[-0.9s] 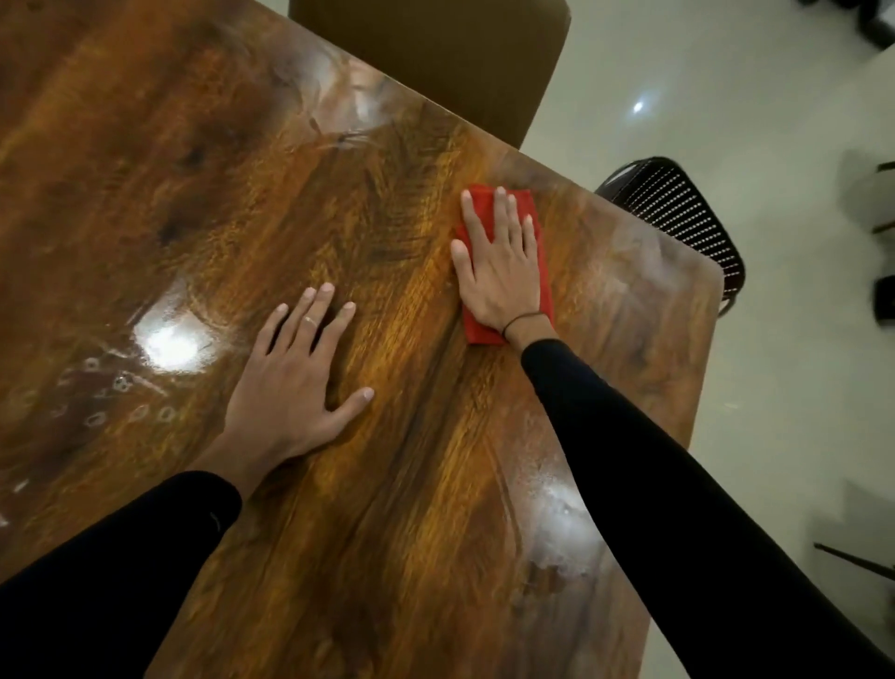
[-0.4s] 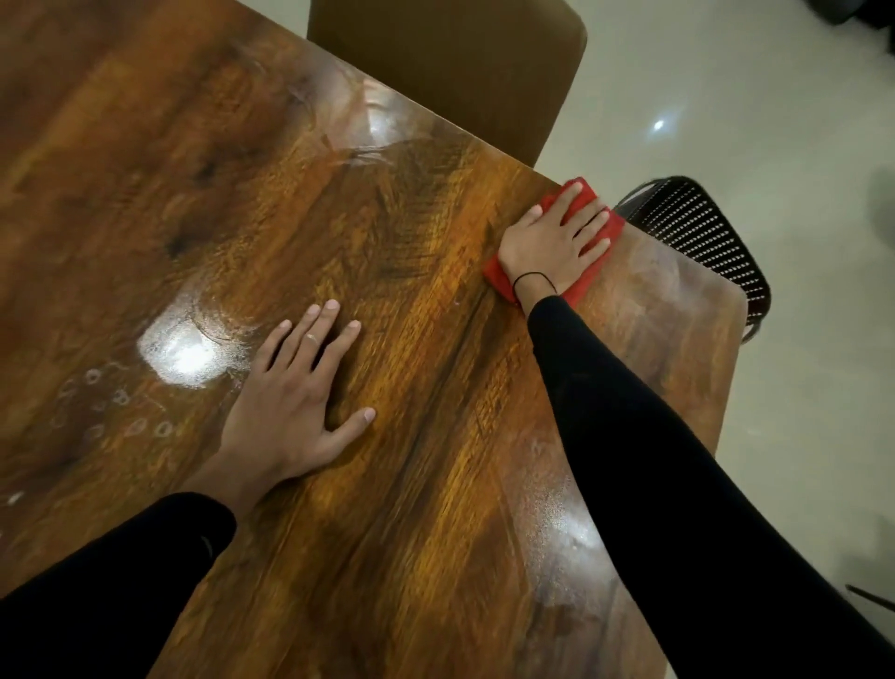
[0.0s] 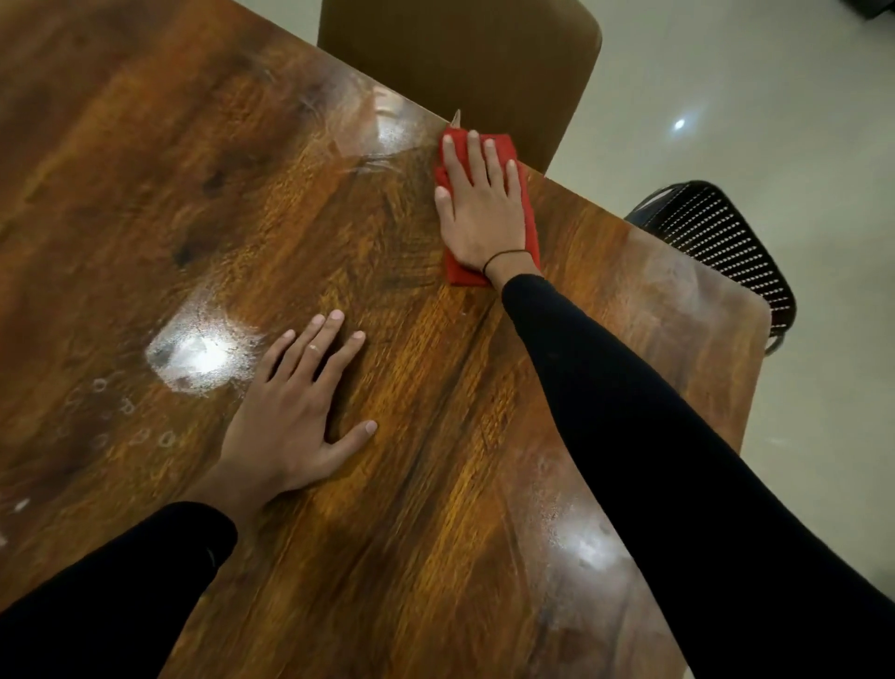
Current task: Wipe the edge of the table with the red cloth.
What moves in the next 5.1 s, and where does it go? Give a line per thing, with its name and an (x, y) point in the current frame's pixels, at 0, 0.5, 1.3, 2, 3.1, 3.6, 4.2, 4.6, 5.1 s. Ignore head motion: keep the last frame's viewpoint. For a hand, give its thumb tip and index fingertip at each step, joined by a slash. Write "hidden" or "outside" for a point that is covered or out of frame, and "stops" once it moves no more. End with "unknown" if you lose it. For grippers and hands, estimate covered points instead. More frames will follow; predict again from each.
red cloth: (487, 207) (665, 315) (506, 362) (550, 422) (603, 527) outside outside (670, 571) (665, 502)
left hand: (376, 414)/(354, 328) (375, 415)/(353, 328) (375, 416)/(340, 324) (371, 421)/(341, 326) (485, 553)/(498, 495) (524, 566)/(512, 486) (526, 563)/(513, 481) (521, 551)/(509, 467) (554, 496)/(519, 438)
right hand: (442, 181)/(456, 132) (643, 282)/(676, 249) (454, 346)/(461, 285) (497, 403)/(506, 342) (576, 496)/(619, 452) outside outside/(658, 661) (648, 527)/(700, 494) (617, 482)/(631, 423)

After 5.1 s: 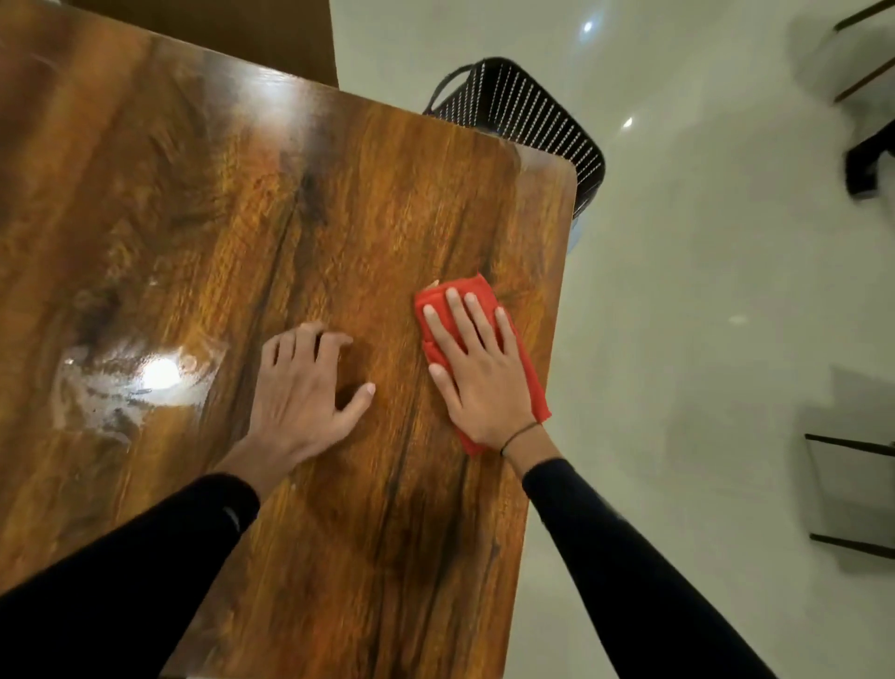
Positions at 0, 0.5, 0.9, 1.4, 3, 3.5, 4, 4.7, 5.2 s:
red cloth: (480, 363) (528, 253) (522, 262) (476, 193) (332, 403) (340, 595) outside outside outside
left hand: (371, 381)/(337, 340) (420, 273)/(399, 201) (418, 273)/(396, 199) (418, 275)/(396, 202) (220, 405)/(236, 393) (270, 593)/(288, 538) outside outside outside
right hand: (433, 356)/(439, 301) (499, 222)/(534, 184) (493, 232)/(524, 197) (437, 169)/(453, 120) (282, 431)/(238, 400) unknown

